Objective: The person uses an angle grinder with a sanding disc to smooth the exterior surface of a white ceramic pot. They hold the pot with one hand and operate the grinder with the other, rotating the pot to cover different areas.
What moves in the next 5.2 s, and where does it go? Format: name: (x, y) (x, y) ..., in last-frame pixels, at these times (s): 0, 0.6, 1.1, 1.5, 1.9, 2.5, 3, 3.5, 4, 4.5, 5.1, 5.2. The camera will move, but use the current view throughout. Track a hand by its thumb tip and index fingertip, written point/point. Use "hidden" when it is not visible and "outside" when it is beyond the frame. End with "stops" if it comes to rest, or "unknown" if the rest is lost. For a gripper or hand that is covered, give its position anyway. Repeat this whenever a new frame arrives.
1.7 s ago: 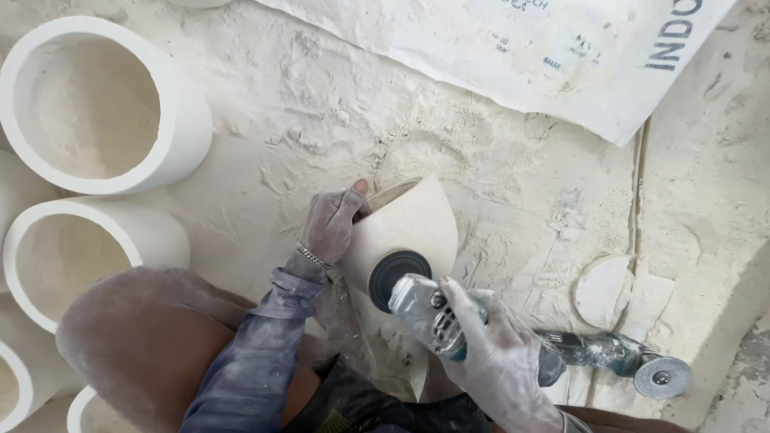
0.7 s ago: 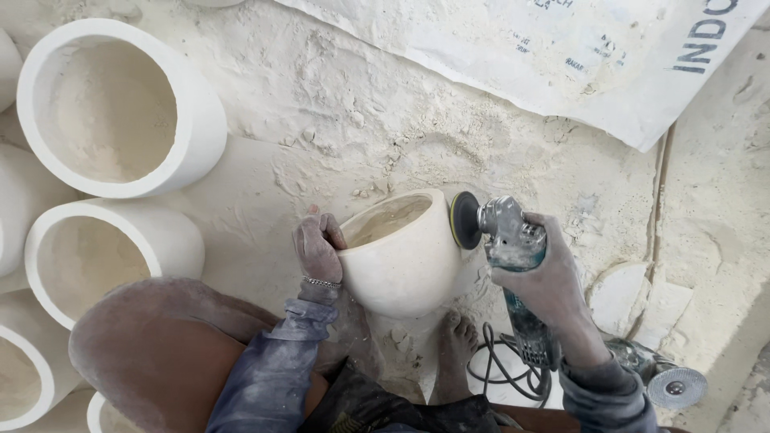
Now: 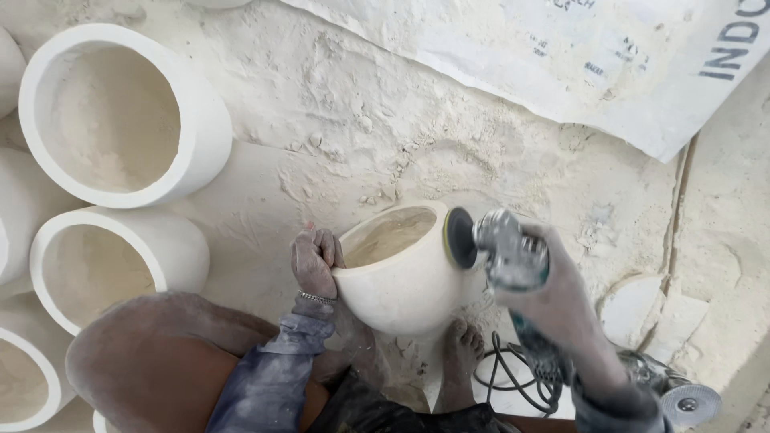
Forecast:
small white ceramic pot: (399, 268) (396, 271) (413, 291) (426, 293) (397, 301) (418, 262) (391, 246) (391, 235) (387, 234) (403, 218) (420, 229) (423, 225)
teal angle grinder with black and yellow sanding disc: (520, 279) (520, 270) (639, 374) (648, 426) (604, 395) (578, 371) (551, 336) (446, 375) (511, 331) (459, 351) (515, 329) (485, 344)
left hand: (310, 225)/(323, 261) (307, 228)/(325, 265) (385, 250)/(388, 261) (458, 334)/(455, 304) (393, 283)/(380, 268) (421, 212)/(396, 231) (304, 196)/(334, 228) (309, 189)/(322, 220) (305, 191)/(331, 206) (323, 178)/(340, 198) (356, 159)/(357, 212) (355, 158)/(353, 209)
right hand: (492, 294)/(513, 231) (488, 281)/(507, 220) (620, 355)/(680, 340) (626, 390)/(684, 381) (591, 377)/(641, 347) (546, 352)/(614, 323) (503, 349)/(575, 294) (416, 389)/(436, 339) (481, 331)/(519, 281) (444, 361)/(455, 325) (496, 333)/(532, 300) (485, 358)/(501, 302)

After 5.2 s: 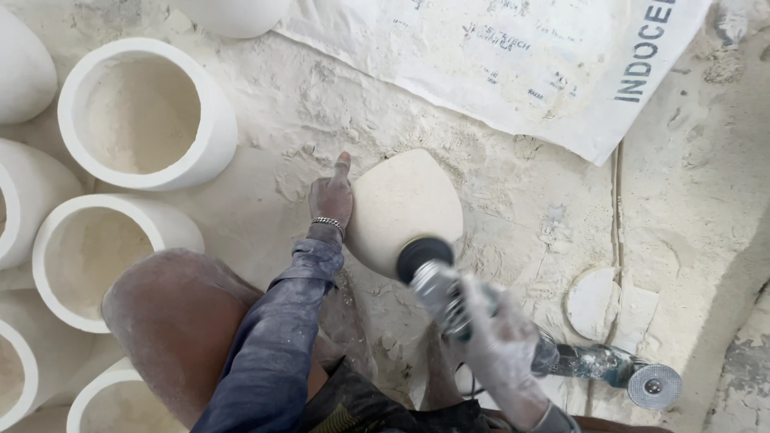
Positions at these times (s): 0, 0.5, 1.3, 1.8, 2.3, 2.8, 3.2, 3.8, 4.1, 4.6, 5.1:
small white ceramic pot: (404, 213) (393, 230) (383, 211) (394, 215) (397, 230) (411, 229) (407, 234) (408, 235) (405, 244) (412, 235) (412, 236)
teal angle grinder with black and yellow sanding disc: (463, 310) (506, 277) (500, 268) (461, 312) (514, 269) (482, 301) (516, 274) (506, 290) (521, 281) (484, 313) (482, 322)
left hand: (345, 154)/(343, 199) (335, 174)/(337, 207) (316, 176)/(327, 198) (321, 187)/(330, 207) (326, 190)/(337, 222) (347, 192)/(343, 221) (335, 201)/(347, 232) (330, 198)/(346, 228) (321, 201)/(346, 232) (332, 193)/(348, 222) (328, 201)/(345, 227)
right hand: (464, 328)/(473, 266) (476, 281)/(504, 234) (478, 280)/(514, 236) (429, 327)/(459, 275) (487, 280)/(509, 228) (455, 294)/(482, 263) (493, 276)/(519, 233) (485, 297)/(514, 257) (493, 293)/(517, 240) (464, 304)/(492, 280) (464, 319)/(493, 292)

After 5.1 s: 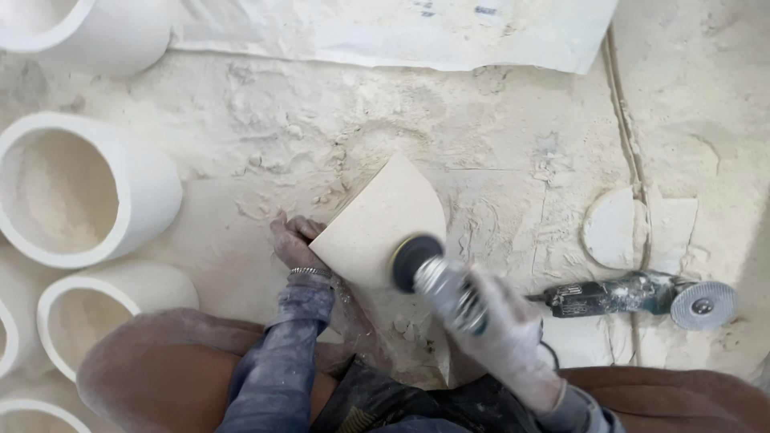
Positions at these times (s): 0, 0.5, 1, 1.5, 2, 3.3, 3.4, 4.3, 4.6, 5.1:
small white ceramic pot: (383, 223) (383, 223) (382, 225) (394, 210) (398, 215) (389, 220) (391, 221) (388, 224) (391, 222) (378, 247)
teal angle grinder with black and yellow sanding disc: (466, 303) (504, 268) (489, 276) (449, 305) (505, 254) (499, 234) (504, 218) (506, 215) (544, 225) (539, 267)
left hand: (283, 213)/(306, 236) (283, 214)/(321, 233) (292, 208)/(312, 230) (308, 193)/(346, 220) (317, 195)/(344, 221) (321, 196)/(338, 224) (315, 190)/(333, 222) (313, 190)/(333, 223) (419, 226)/(405, 198) (373, 260)/(339, 235)
right hand: (448, 303)/(470, 269) (469, 285)/(516, 229) (467, 275)/(492, 247) (441, 300)/(450, 274) (481, 271)/(515, 218) (472, 265)/(500, 189) (470, 244)/(490, 170) (470, 236)/(490, 168) (505, 228)/(555, 172) (504, 281)/(559, 222)

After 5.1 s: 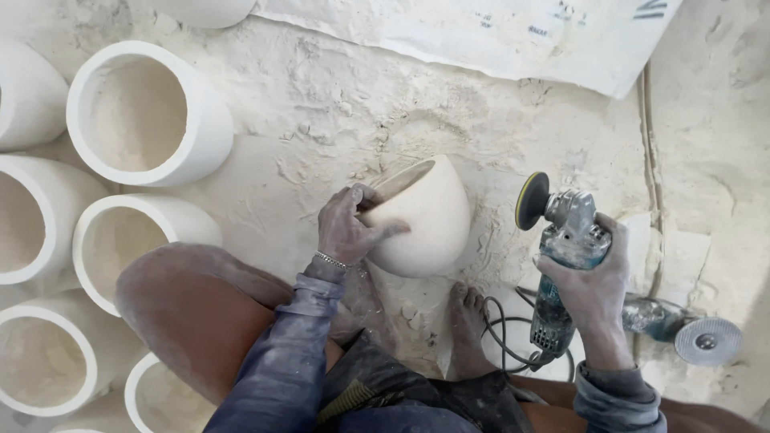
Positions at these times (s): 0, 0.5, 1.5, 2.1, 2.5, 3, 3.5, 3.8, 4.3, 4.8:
small white ceramic pot: (414, 216) (411, 217) (394, 200) (389, 223) (378, 235) (372, 235) (380, 226) (376, 237) (378, 234) (403, 237)
teal angle grinder with black and yellow sanding disc: (565, 255) (566, 266) (494, 253) (452, 310) (486, 251) (480, 242) (440, 276) (481, 222) (463, 238) (558, 259)
left hand: (407, 227)/(379, 201) (376, 189)/(366, 210) (364, 161)/(339, 197) (300, 196)/(330, 226) (301, 199)/(321, 227) (309, 196)/(321, 227) (316, 192)/(326, 223) (312, 194)/(321, 226) (319, 193)/(327, 223) (412, 243)/(392, 211)
right hand: (530, 264)/(589, 216) (540, 266)/(592, 217) (467, 272)/(506, 218) (431, 330)/(440, 277) (464, 273)/(485, 216) (453, 265)/(479, 206) (433, 295)/(417, 239) (449, 247)/(469, 184) (450, 252)/(461, 199) (524, 273)/(579, 224)

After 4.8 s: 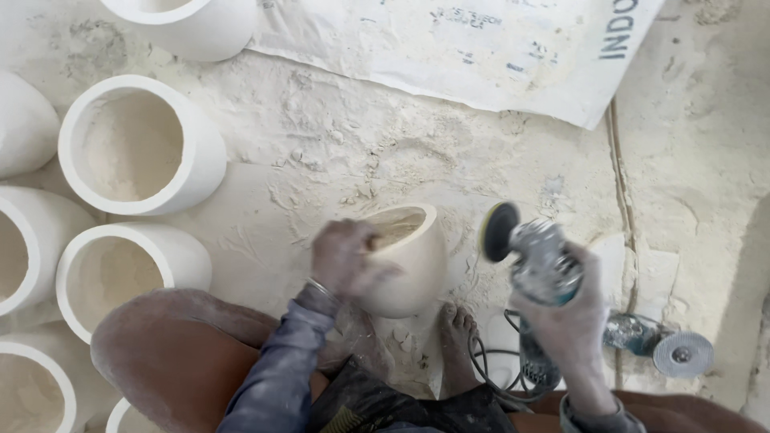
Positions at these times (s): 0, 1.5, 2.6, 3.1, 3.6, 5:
teal angle grinder with black and yellow sanding disc: (545, 279) (494, 272) (458, 289) (491, 237) (448, 313) (495, 263)
left hand: (406, 266)/(386, 235) (311, 221)/(335, 251) (312, 228)/(332, 259) (315, 233)/(334, 262) (322, 240)/(344, 264) (317, 227)/(328, 248)
right hand: (514, 293)/(563, 246) (472, 281)/(492, 234) (443, 308)/(446, 255) (466, 258)/(477, 204) (436, 348)/(438, 265) (470, 277)/(500, 227)

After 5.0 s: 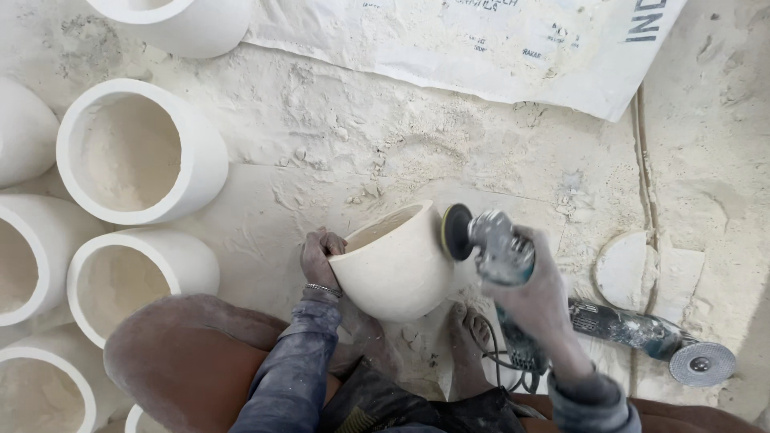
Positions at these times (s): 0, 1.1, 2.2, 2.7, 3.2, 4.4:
small white ceramic pot: (392, 261) (379, 263) (392, 264) (400, 256) (410, 257) (430, 256)
teal angle grinder with black and yellow sanding disc: (507, 272) (462, 305) (498, 240) (456, 312) (477, 310) (593, 264)
left hand: (322, 230)/(333, 252) (315, 233)/(324, 261) (324, 234)/(335, 264) (331, 233)/(346, 257) (342, 233)/(361, 257) (370, 228)/(387, 251)
right hand: (480, 287)/(512, 233) (452, 314)/(458, 266) (478, 253)/(483, 207) (438, 318)/(444, 268) (463, 322)/(473, 273) (570, 257)/(618, 214)

